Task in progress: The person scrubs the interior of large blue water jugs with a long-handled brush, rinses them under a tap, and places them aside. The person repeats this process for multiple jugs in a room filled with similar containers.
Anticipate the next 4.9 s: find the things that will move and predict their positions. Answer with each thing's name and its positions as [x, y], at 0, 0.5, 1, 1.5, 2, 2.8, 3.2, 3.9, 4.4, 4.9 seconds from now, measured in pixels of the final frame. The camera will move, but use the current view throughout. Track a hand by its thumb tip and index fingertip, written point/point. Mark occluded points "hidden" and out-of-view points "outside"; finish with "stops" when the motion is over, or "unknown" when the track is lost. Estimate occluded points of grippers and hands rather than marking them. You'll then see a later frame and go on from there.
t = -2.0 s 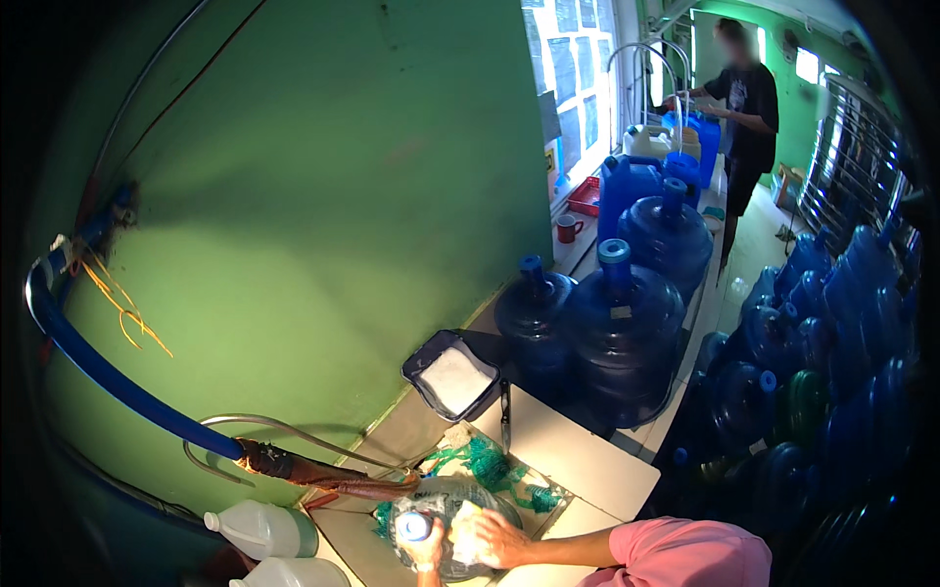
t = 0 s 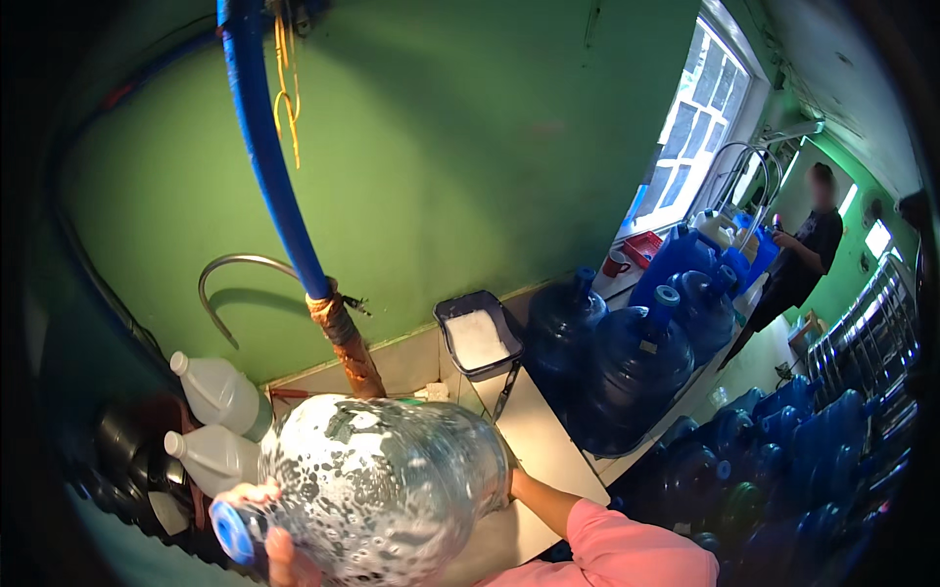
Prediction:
large clear water jug: [385, 489] [374, 478] [404, 470] [402, 471] [404, 467] [407, 466] [409, 467] [396, 471] stops
yellow sponge: hidden [456, 444] [429, 481] [462, 458] [465, 355] [476, 339] stops
blue hose with orange-brown cloth sleeve: [344, 340] [344, 340] [344, 340] [344, 340] [344, 340] [358, 378] [356, 369] [368, 363] [380, 355] [354, 386]
blue and white jug cap: [231, 531] [302, 496] [384, 454] [397, 457] [401, 456] hidden hidden hidden [397, 449] [397, 449]
left hand: [303, 524]/[260, 506] [342, 486]/[305, 473] [408, 451]/[379, 441] [418, 464]/[383, 447] [421, 464]/[382, 444] [424, 449]/[406, 423] [430, 442]/[400, 418] [380, 441]/[390, 424] [372, 430]/[377, 429] [336, 474]/[353, 464]
right hand: [478, 440]/[454, 450] [460, 439]/[457, 431] [417, 510]/[408, 492] [454, 458]/[443, 440] [458, 363]/[454, 344] [368, 473]/[369, 450] [341, 445]/[352, 437] [351, 439]/[354, 426] [369, 431]/[360, 418] [366, 485]/[358, 475]

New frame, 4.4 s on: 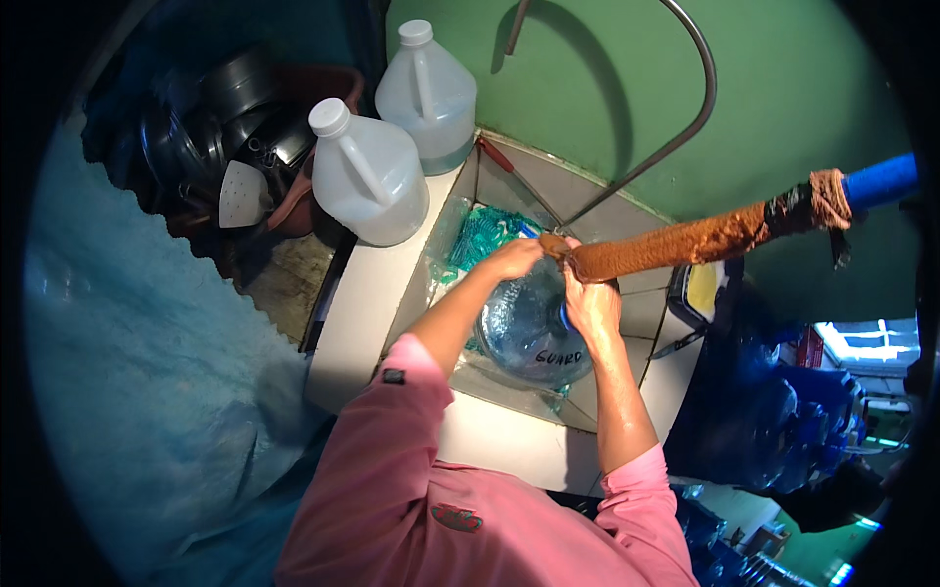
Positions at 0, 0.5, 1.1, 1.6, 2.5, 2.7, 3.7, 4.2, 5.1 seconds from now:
large clear water jug: [535, 326] [535, 326] [544, 318] [567, 330] [543, 323] [559, 335] [556, 330] [577, 340] [557, 323]
blue hose with orange-brown cloth sleeve: [698, 241] [679, 256] [719, 210] [719, 210] [700, 229] [652, 212] [668, 231] [683, 246] [694, 229]
blue and white jug cap: [566, 316] [566, 316] [561, 307] [580, 312] [536, 304] [557, 297] hidden hidden hidden
left hand: [539, 255]/[540, 255] [464, 261]/[484, 263] [480, 252]/[488, 258] [551, 301]/[548, 258] [546, 316]/[540, 286] [549, 331]/[558, 293] [563, 332]/[566, 288] [604, 338]/[595, 301] [649, 303]/[642, 268]
right hand: [562, 267]/[565, 246] [516, 317]/[514, 299] [579, 260]/[578, 251] [576, 246]/[572, 246] [560, 284]/[576, 288] [555, 288]/[566, 285] [548, 307]/[567, 292] [682, 311]/[680, 292] [545, 304]/[571, 277]

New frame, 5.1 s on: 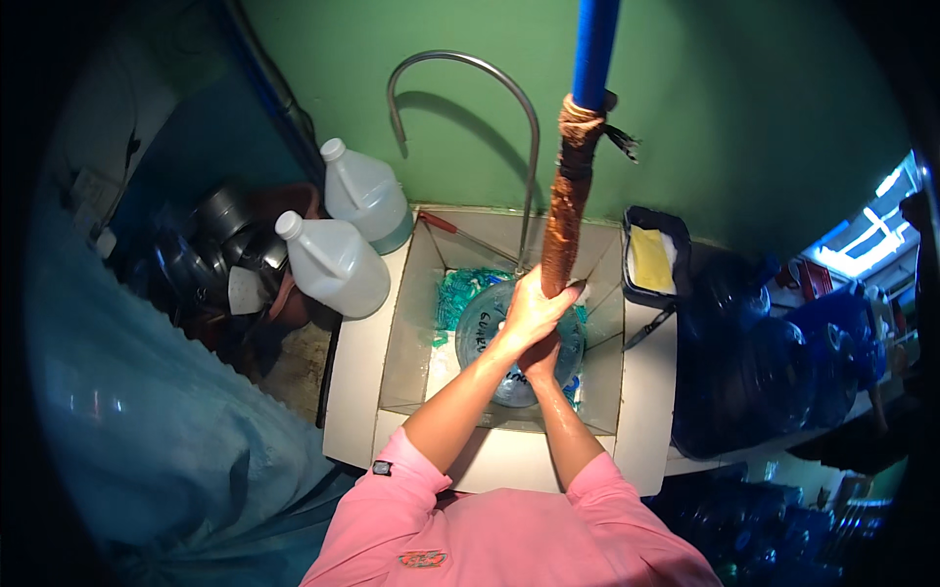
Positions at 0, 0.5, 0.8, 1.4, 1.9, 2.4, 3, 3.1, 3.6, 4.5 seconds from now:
blue hose with orange-brown cloth sleeve: [566, 213] [553, 210] [563, 208] [574, 213] [559, 213] [543, 205] [542, 205] [540, 205] [550, 203] [558, 199]
left hand: [577, 294]/[564, 268] [547, 290]/[545, 278] [552, 294]/[548, 281] [543, 295]/[538, 284] [530, 293]/[531, 279] [542, 284]/[526, 279] [543, 286]/[538, 273] [544, 284]/[537, 272] [551, 282]/[540, 273] [562, 279]/[550, 270]
right hand: [507, 331]/[523, 302] [496, 323]/[498, 307] [495, 326]/[496, 299] [508, 314]/[519, 298] [499, 302]/[509, 289] [497, 299]/[504, 286] [511, 293]/[519, 286] [509, 295]/[518, 285] [512, 294]/[525, 280] [519, 291]/[535, 280]

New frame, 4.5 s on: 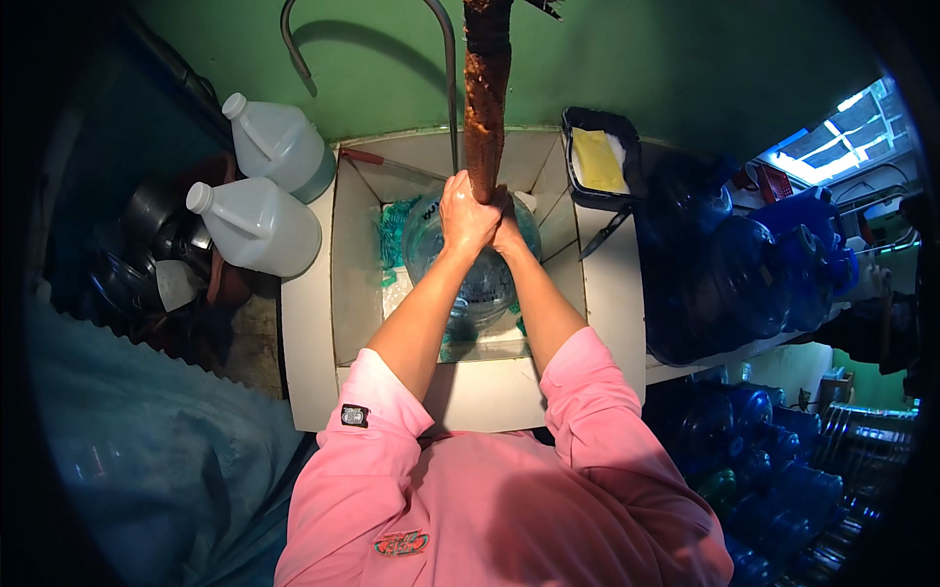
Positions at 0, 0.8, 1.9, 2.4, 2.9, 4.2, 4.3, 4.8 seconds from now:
large clear water jug: [472, 254] [472, 256] [471, 259] [470, 269] [549, 255] [384, 189] [375, 186] [366, 183]
blue hose with orange-brown cloth sleeve: [485, 103] [488, 110] [485, 111] [484, 88] [495, 28] stops
left hand: [502, 190]/[488, 182] [496, 199]/[491, 180] [493, 199]/[483, 184] [399, 143]/[388, 130] [411, 275]/[436, 261] [276, 413]/[166, 115] [275, 434]/[152, 104] unknown
right hand: [458, 211]/[474, 197] [465, 208]/[476, 199] [458, 211]/[471, 197] [466, 222]/[476, 202] [806, 225]/[784, 193] [513, 260]/[482, 250] [502, 257]/[472, 248] [484, 260]/[456, 255]

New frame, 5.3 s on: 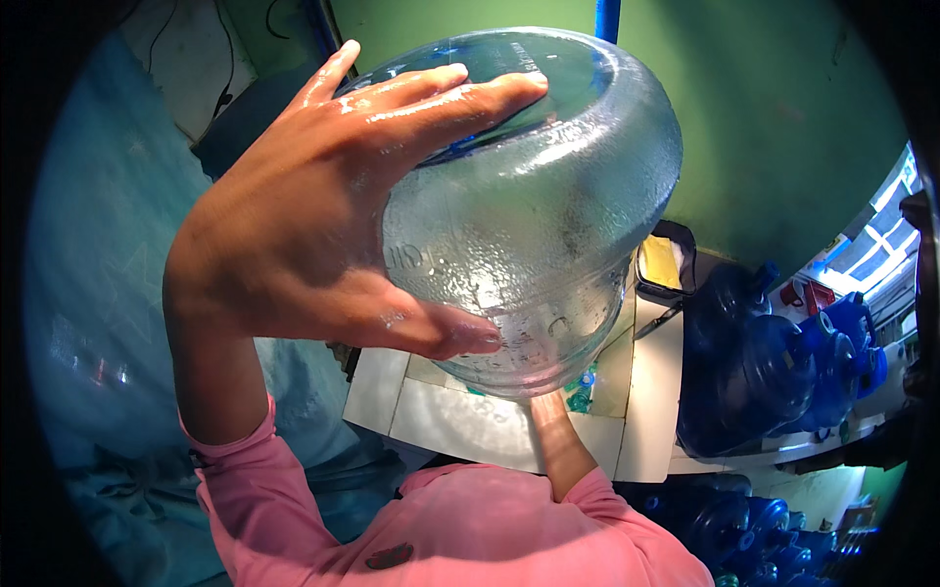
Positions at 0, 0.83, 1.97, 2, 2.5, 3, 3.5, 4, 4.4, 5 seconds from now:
large clear water jug: [514, 220] [560, 334] [532, 330] [534, 330] [536, 334] [539, 334] [548, 297] [541, 319] [525, 317] [543, 323]
blue hose with orange-brown cloth sleeve: [597, 142] [597, 142] [573, 203] [575, 205] [586, 194] [587, 199] [593, 182] [589, 192] [602, 197] [589, 205]
left hand: [432, 321]/[505, 95] [474, 285]/[461, 270] [530, 204]/[541, 194] [532, 211]/[542, 200] [583, 256]/[573, 238] [577, 249]/[570, 243] [610, 226]/[590, 188] [583, 237]/[579, 229] [585, 250]/[584, 240] [565, 260]/[558, 246]
right hand: [555, 329]/[534, 322] [652, 329]/[655, 321] [517, 274]/[531, 264] [517, 275]/[531, 266] [522, 276]/[532, 262] [538, 283]/[540, 276] [580, 218]/[582, 203] [550, 255]/[554, 245] [547, 263]/[555, 249] [535, 275]/[537, 267]

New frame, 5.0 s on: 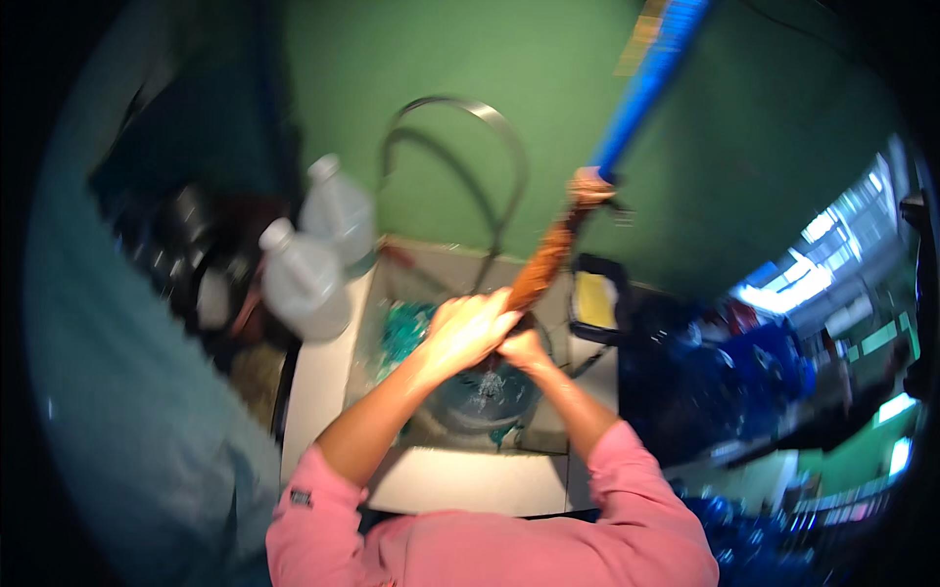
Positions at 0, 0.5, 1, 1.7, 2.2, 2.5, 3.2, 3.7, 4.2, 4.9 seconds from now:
large clear water jug: [488, 379] [500, 364] [555, 365] [434, 303] [411, 261] [402, 254] [411, 336] [440, 402] [298, 420] [299, 402]
blue hose with orange-brown cloth sleeve: [545, 261] [512, 206] [566, 231] stops
left hand: [513, 316]/[502, 298] [413, 197]/[410, 164] [427, 344]/[435, 333] [379, 438]/[338, 242] [417, 466]/[445, 103] [410, 519]/[418, 39] outside/[404, 356] [305, 473]/[256, 421] [172, 373]/[152, 326] [144, 336]/[125, 322]
right hand: [476, 328]/[478, 319] [474, 326]/[490, 317] [744, 345]/[730, 333] [561, 373]/[549, 363] [478, 363]/[463, 354] [456, 373]/[446, 361] [497, 379]/[476, 375] [621, 341]/[594, 299] [272, 422]/[277, 358] [498, 416]/[496, 417]

